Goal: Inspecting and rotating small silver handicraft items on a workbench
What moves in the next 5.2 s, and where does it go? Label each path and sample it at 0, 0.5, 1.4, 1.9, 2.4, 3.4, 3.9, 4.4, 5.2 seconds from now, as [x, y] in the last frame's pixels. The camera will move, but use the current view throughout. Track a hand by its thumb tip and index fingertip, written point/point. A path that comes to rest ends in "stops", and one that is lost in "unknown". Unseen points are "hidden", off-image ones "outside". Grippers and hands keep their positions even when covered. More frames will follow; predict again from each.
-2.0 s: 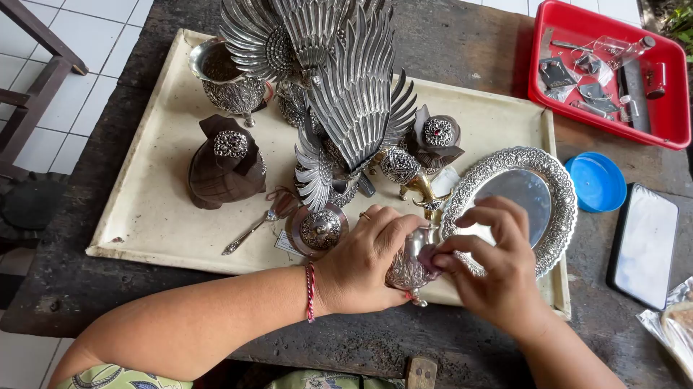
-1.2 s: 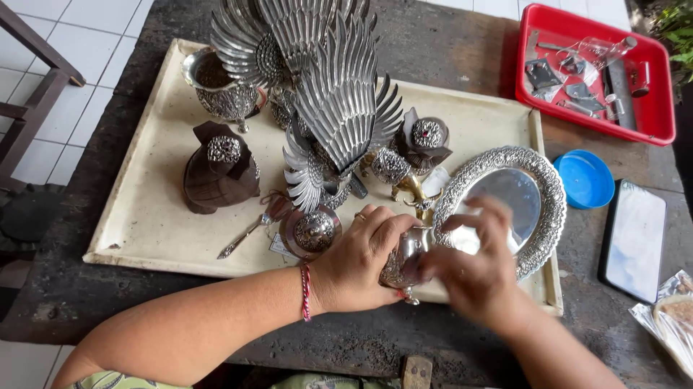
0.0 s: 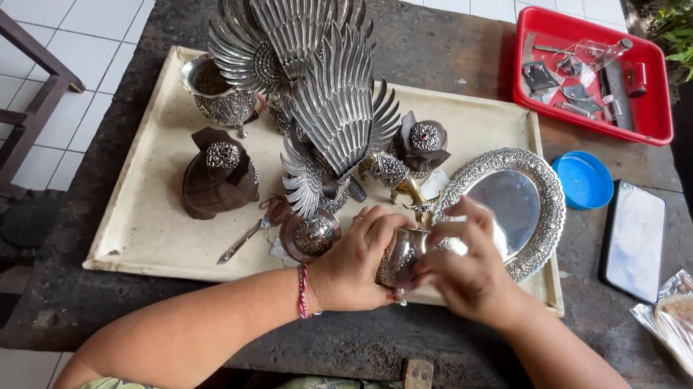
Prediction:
small purple polishing cloth: [406, 282] [392, 289] [420, 244] [400, 284] [426, 269] [388, 291] [403, 289] [425, 277] [418, 276]
right hand: [416, 282]/[419, 267] [397, 290]/[402, 272] [423, 248]/[432, 237] [419, 279]/[410, 267] [436, 267]/[436, 254] [396, 288]/[397, 272] [412, 285]/[415, 271] [422, 281]/[432, 267] [426, 274]/[430, 262]

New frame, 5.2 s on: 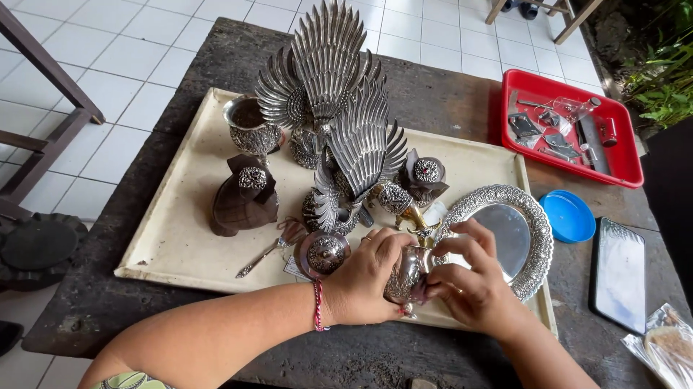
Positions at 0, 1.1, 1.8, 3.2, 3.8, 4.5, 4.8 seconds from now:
small purple polishing cloth: [421, 292] [416, 259] [428, 272] [398, 304] [424, 271] [393, 297] [420, 291]
right hand: [429, 289]/[432, 280] [423, 261]/[435, 253] [433, 271]/[435, 264] [409, 304]/[410, 295] [422, 271]/[432, 259] [403, 303]/[401, 294] [427, 298]/[433, 280]

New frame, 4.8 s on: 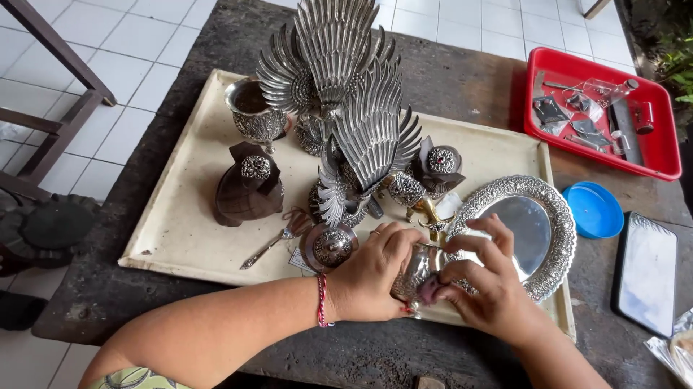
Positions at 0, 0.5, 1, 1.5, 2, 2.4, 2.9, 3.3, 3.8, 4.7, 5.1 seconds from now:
small purple polishing cloth: [429, 289] [418, 298] [425, 263] [443, 270] [419, 259] [411, 303] [402, 302] [429, 296] [421, 301] [405, 299] [396, 300]
left hand: [424, 312]/[422, 237] [425, 312]/[423, 241] [419, 304]/[425, 243] [420, 307]/[428, 241] [415, 304]/[428, 241] [422, 308]/[426, 239] [408, 294]/[426, 242] [428, 314]/[422, 240] [430, 314]/[425, 242] [424, 311]/[425, 244] [421, 309]/[425, 244]
right hand: [436, 297]/[444, 277] [428, 303]/[431, 285] [419, 268]/[432, 260] [448, 268]/[444, 265] [427, 253]/[425, 257] [412, 295]/[422, 285] [412, 301]/[413, 290] [428, 298]/[440, 288] [431, 303]/[433, 296] [420, 298]/[414, 292] [417, 301]/[404, 292]

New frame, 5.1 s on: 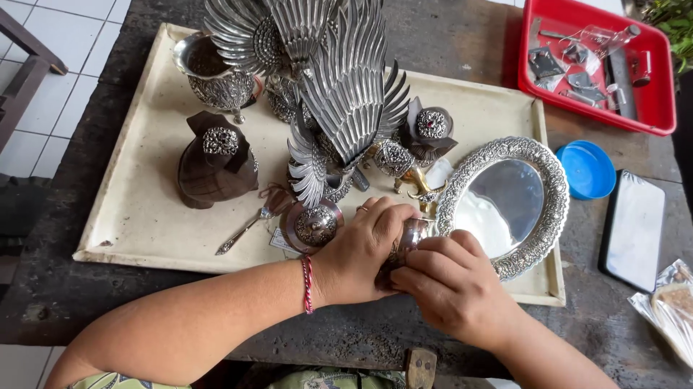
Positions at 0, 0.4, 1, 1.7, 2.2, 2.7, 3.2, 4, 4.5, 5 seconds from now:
small purple polishing cloth: [387, 280] [387, 284] [415, 284] [398, 278] [414, 234] [414, 239] [428, 244] [423, 275] [427, 257] [390, 277]
right hand: [409, 281]/[395, 271] [410, 289]/[393, 281] [432, 285]/[429, 276] [402, 275]/[412, 266] [417, 227]/[425, 224] [419, 237]/[423, 232] [435, 237]/[440, 235] [437, 265]/[441, 265] [434, 260]/[443, 250] [402, 284]/[395, 269]

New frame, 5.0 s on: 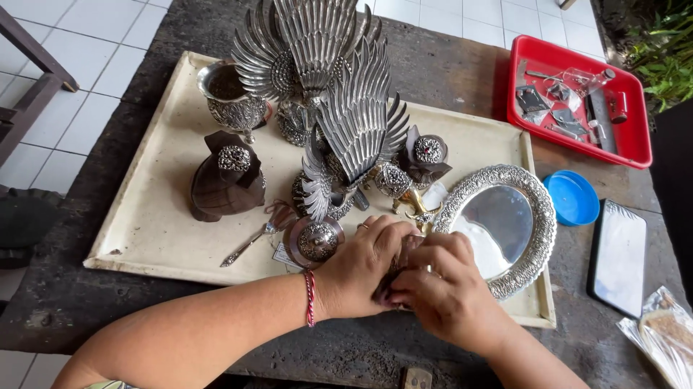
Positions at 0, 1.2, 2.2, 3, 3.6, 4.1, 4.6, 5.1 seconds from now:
small purple polishing cloth: [388, 291] [436, 262] [412, 259] [433, 261] [398, 282] [409, 286] [437, 268] [420, 274]
right hand: [399, 297]/[393, 284] [440, 261]/[439, 256] [423, 264]/[428, 254] [443, 263]/[450, 253] [409, 281]/[407, 282] [416, 291]/[420, 279] [452, 264]/[455, 255] [419, 279]/[431, 262]

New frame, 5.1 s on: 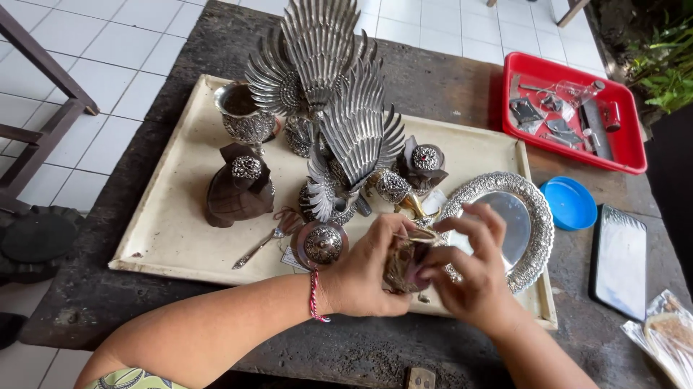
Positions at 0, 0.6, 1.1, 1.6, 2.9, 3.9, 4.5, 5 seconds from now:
small purple polishing cloth: [419, 272] [417, 259] [429, 271] [439, 266] [395, 288] [442, 257] [395, 298] [402, 279]
left hand: [410, 295]/[405, 242] [407, 295]/[407, 242] [409, 297]/[412, 240] [412, 291]/[409, 227] [413, 306]/[411, 236] [412, 299]/[411, 235] [415, 308]/[413, 239] [421, 304]/[409, 227]
right hand: [418, 276]/[430, 261] [420, 261]/[434, 249] [434, 278]/[444, 261] [445, 264]/[453, 261] [404, 288]/[413, 280] [447, 249]/[455, 250] [404, 301]/[406, 296] [411, 291]/[417, 280]

